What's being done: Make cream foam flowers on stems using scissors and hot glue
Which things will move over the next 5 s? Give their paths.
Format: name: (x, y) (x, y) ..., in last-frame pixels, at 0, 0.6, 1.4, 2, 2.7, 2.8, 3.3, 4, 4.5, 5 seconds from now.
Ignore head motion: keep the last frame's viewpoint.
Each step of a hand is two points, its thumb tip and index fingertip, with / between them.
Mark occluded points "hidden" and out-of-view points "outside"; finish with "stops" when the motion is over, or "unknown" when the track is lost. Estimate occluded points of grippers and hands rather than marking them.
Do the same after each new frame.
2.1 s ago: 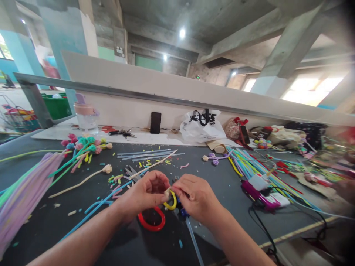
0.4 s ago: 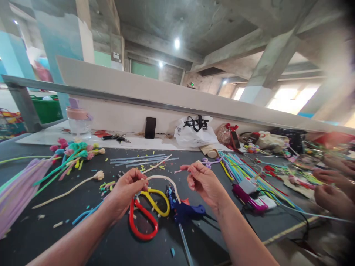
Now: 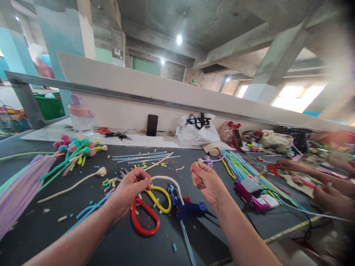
cream foam flower on a stem: (168, 178) (167, 178) (160, 199) (160, 198) (161, 189) (164, 191) (174, 193) outside outside outside
left hand: (151, 181)/(148, 181) (151, 180)/(148, 180) (160, 191)/(159, 193) (159, 203)/(159, 198) (162, 193)/(161, 189) (163, 190)/(161, 188) (161, 190)/(163, 184) (167, 242)/(170, 230) outside outside
right hand: (193, 163)/(194, 172) (186, 177)/(183, 163) (166, 195)/(163, 200) (165, 200)/(164, 206) (166, 192)/(169, 200) (164, 192)/(166, 197) (172, 186)/(171, 191) (173, 235)/(170, 236) outside outside

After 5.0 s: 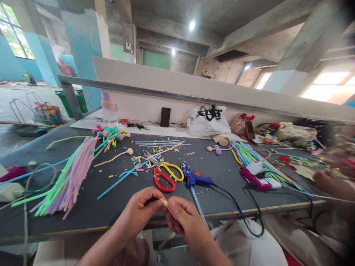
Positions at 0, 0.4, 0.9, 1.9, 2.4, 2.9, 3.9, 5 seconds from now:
cream foam flower on a stem: (166, 203) (163, 210) (161, 210) (162, 202) (161, 204) (159, 207) (154, 173) (169, 174)
left hand: (164, 202)/(163, 207) (163, 207)/(161, 213) (162, 204)/(156, 215) (163, 207)/(162, 208) (162, 211)/(161, 212) (161, 211)/(158, 213) (165, 144)/(162, 152) (182, 161)/(178, 170)
right hand: (168, 200)/(165, 215) (164, 210)/(165, 226) (164, 214)/(163, 225) (169, 210)/(167, 221) (168, 214)/(168, 228) (166, 215)/(165, 229) (168, 192)/(169, 195) (180, 158)/(182, 162)

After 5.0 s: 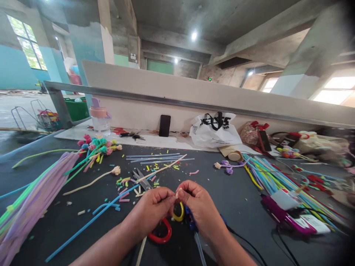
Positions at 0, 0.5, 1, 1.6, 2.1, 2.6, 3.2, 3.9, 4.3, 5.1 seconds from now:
scissors with red and yellow handles: (159, 214) (159, 214) (159, 214) (159, 214) (159, 214) (159, 214) (159, 214) (152, 208) (160, 203) (210, 216)
cream foam flower on a stem: (158, 218) (156, 222) (154, 232) (153, 236) (151, 241) (179, 200) (174, 201) (84, 236) (95, 209) (110, 213)
cream foam stem: (154, 173) (154, 173) (154, 173) (154, 173) (154, 173) (154, 173) (154, 173) (154, 173) (154, 173) (139, 188)
left hand: (180, 196)/(173, 211) (179, 196)/(174, 211) (181, 198)/(174, 216) (181, 197)/(182, 212) (183, 199)/(183, 215) (184, 199)/(183, 212) (181, 196)/(180, 209) (140, 178)/(137, 187) (128, 182)/(126, 179) (131, 181)/(130, 181)
right hand: (176, 190)/(179, 195) (179, 191)/(177, 192) (180, 191)/(181, 197) (179, 192)/(180, 196) (180, 193)/(182, 200) (181, 193)/(182, 200) (178, 192)/(179, 199) (160, 223)/(155, 202) (170, 212)/(163, 195) (225, 228)/(195, 206)

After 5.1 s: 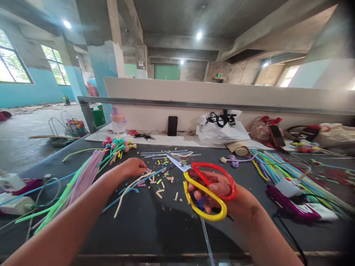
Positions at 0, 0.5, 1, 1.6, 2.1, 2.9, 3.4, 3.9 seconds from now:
scissors with red and yellow handles: (201, 181) (251, 162) (253, 163) (209, 171) (215, 172) (232, 169) (234, 169) (230, 176)
cream foam stem: (153, 174) (194, 174) (187, 178) (171, 192) (196, 214) (221, 198) hidden hidden
left hand: (146, 170)/(146, 171) (179, 164)/(177, 160) (202, 165)/(200, 162) (174, 195)/(175, 194) (194, 215)/(188, 223) (183, 248)/(195, 225) (173, 200)/(181, 184) outside
right hand: (212, 189)/(194, 179) (250, 183)/(232, 153) (247, 169)/(229, 153) (200, 166)/(195, 167) (209, 167)/(203, 166) (216, 167)/(211, 157) (218, 165)/(214, 158) (217, 167)/(216, 160)

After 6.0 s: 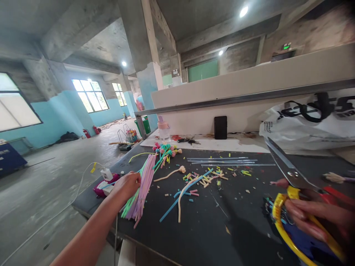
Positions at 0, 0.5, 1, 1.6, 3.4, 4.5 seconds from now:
scissors with red and yellow handles: hidden hidden (318, 214) (313, 221) (293, 221) (309, 217)
cream foam stem: hidden hidden (139, 138) (235, 216) (280, 240) (196, 175)
left hand: (137, 183)/(140, 185) (143, 180)/(141, 177) (138, 145)/(135, 151) (216, 218)/(210, 221) (140, 176)/(140, 171) (232, 188)/(245, 194)

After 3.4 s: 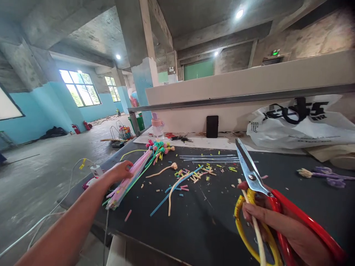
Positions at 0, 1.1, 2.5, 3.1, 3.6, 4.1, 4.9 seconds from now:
scissors with red and yellow handles: (266, 208) (279, 205) hidden hidden hidden (235, 213) (235, 213)
cream foam stem: (255, 225) (186, 171) (157, 184) (167, 213) (168, 197) (180, 190) (181, 192)
left hand: (133, 173)/(133, 168) (217, 181)/(228, 187) (194, 168)/(196, 172) (209, 179)/(212, 179) (205, 177)/(209, 184) (205, 179)/(209, 187) (205, 182)/(208, 188)
right hand: (244, 201)/(239, 188) (252, 190)/(250, 179) unknown

